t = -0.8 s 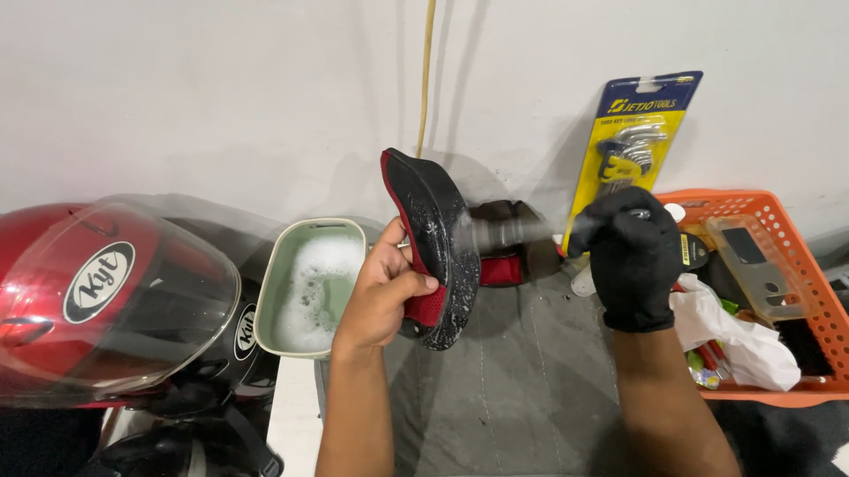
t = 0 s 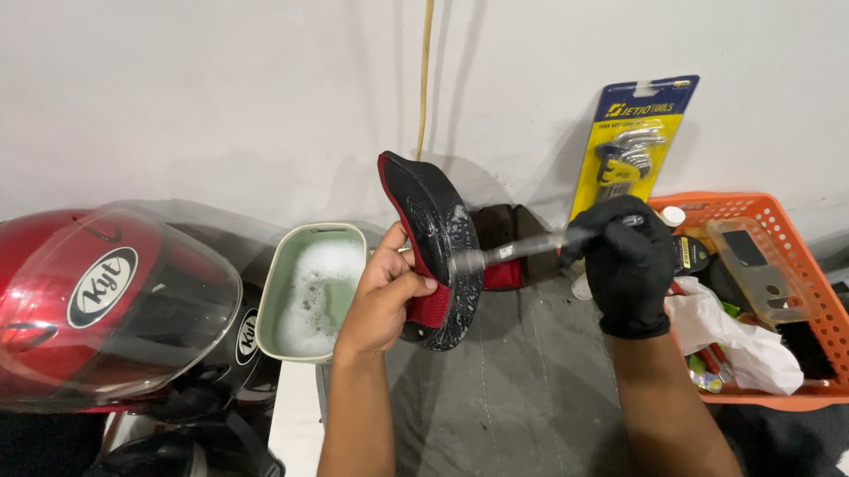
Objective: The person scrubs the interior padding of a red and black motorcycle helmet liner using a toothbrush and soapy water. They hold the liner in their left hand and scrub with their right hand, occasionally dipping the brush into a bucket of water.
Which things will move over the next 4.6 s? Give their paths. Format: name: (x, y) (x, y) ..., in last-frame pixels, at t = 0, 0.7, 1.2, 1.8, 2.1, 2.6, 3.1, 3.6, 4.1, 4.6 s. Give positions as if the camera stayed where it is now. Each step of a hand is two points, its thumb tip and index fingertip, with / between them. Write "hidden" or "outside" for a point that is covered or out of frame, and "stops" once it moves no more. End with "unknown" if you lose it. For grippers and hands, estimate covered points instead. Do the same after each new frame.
red and black helmet liner pad: (435, 252) (435, 249) (443, 250) (457, 262) (465, 268) (468, 277) (469, 277) (473, 282) (477, 287) (462, 268)
clear gray toothbrush: (544, 242) (550, 247) (556, 250) (562, 227) (570, 228) (579, 240) (585, 231) (581, 238) (576, 211) (569, 227)
left hand: (433, 289)/(436, 229) (432, 289)/(436, 230) (433, 305)/(447, 245) (441, 313)/(465, 243) (451, 320)/(476, 254) (450, 323)/(479, 262) (448, 325)/(477, 268) (454, 328)/(484, 272) (454, 334)/(487, 276) (445, 321)/(468, 241)
right hand: (608, 228)/(593, 218) (612, 230)/(596, 233) (619, 227)/(603, 224) (633, 220)/(613, 211) (640, 209)/(616, 211) (647, 212)/(627, 215) (657, 205)/(630, 209) (649, 209)/(628, 214) (643, 201)/(628, 196) (642, 217)/(622, 212)

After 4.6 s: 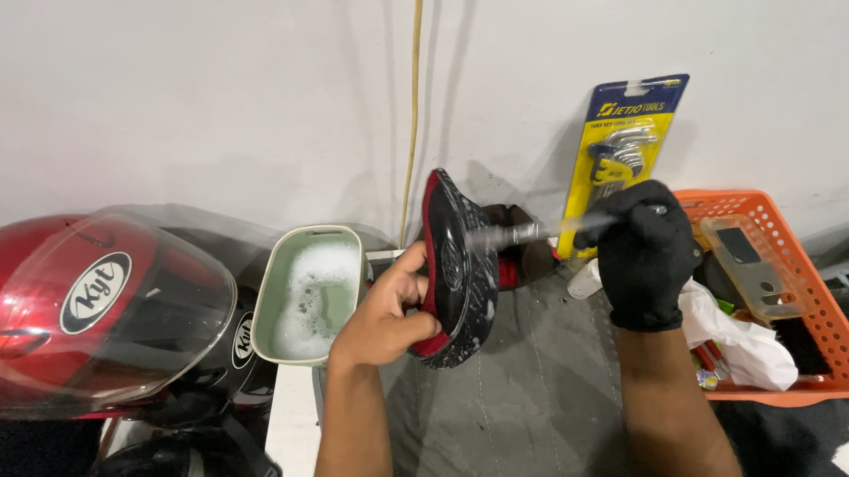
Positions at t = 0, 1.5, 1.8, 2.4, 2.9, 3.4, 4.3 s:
red and black helmet liner pad: (458, 269) (447, 254) (456, 254) stops
clear gray toothbrush: (564, 227) (545, 263) (537, 241) (536, 251) (541, 254) (554, 269) (536, 236)
left hand: (442, 322)/(463, 242) (452, 304)/(449, 219) (466, 321)/(456, 227) (460, 315)/(447, 220) (465, 326)/(451, 220) (459, 329)/(444, 223) (463, 328)/(451, 227)
right hand: (636, 216)/(617, 211) (597, 233)/(590, 236) (595, 228)/(582, 223) (582, 234)/(575, 227) (584, 231)/(575, 232) (606, 231)/(595, 243) (598, 229)/(586, 230)

